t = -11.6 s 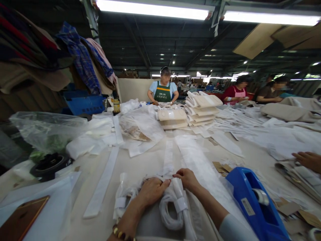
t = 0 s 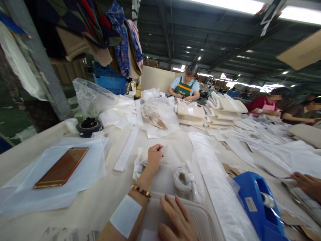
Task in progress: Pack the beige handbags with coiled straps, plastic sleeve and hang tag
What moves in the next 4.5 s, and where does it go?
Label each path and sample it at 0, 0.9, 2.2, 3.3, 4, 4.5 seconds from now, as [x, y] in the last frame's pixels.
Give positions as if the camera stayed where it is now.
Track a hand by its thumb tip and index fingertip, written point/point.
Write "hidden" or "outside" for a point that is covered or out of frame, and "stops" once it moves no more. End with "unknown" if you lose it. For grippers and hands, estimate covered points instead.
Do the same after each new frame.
white wrapping strip: [163, 151] [165, 194] [168, 201] [167, 202] [166, 204] [165, 204]
left hand: [165, 144]/[165, 150] [164, 197]/[167, 202] [169, 223]/[170, 216] outside outside outside
right hand: [168, 227]/[161, 233] [170, 224]/[159, 207] [179, 238]/[167, 234] outside/[165, 235] outside outside

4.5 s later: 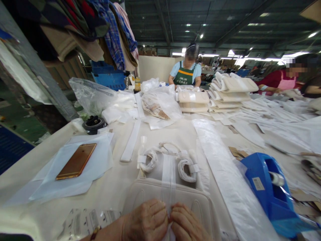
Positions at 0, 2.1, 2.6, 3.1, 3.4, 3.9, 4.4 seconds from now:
left hand: [167, 224]/[166, 228] outside/[173, 200] outside/[171, 209] outside/[167, 225] [166, 232]/[170, 224] [170, 227]/[173, 213] [171, 231]/[175, 217]

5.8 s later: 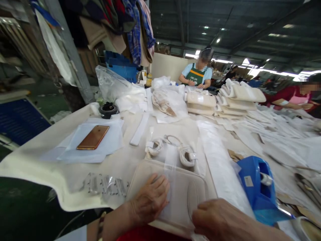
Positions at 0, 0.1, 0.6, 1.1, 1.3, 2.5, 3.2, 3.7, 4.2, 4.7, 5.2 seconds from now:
clear tape piece: [194, 226] [176, 189] [170, 177] [173, 176] [174, 173] hidden hidden hidden hidden hidden hidden
clear tape piece: hidden hidden hidden hidden hidden hidden [295, 217] [286, 227] [218, 196] [167, 173] [169, 167]
left hand: [170, 200]/[172, 187] [171, 200]/[172, 187] [170, 199]/[172, 187] [170, 200]/[171, 189] [170, 200]/[172, 188] [173, 203]/[173, 190] [165, 204]/[168, 189] [166, 202]/[170, 189] [172, 207]/[171, 188] stops
right hand: [193, 214]/[193, 224] [180, 190]/[181, 195] [173, 169]/[174, 170] [173, 169]/[175, 161] [174, 160]/[174, 157] [281, 192]/[278, 200] [305, 224]/[302, 223] [281, 228]/[280, 234] unknown

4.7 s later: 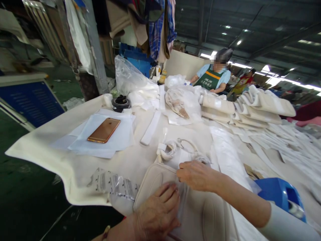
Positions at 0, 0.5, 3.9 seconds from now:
clear tape piece: [178, 182] [181, 175] hidden
right hand: [182, 178]/[183, 181] [184, 164]/[185, 162] outside

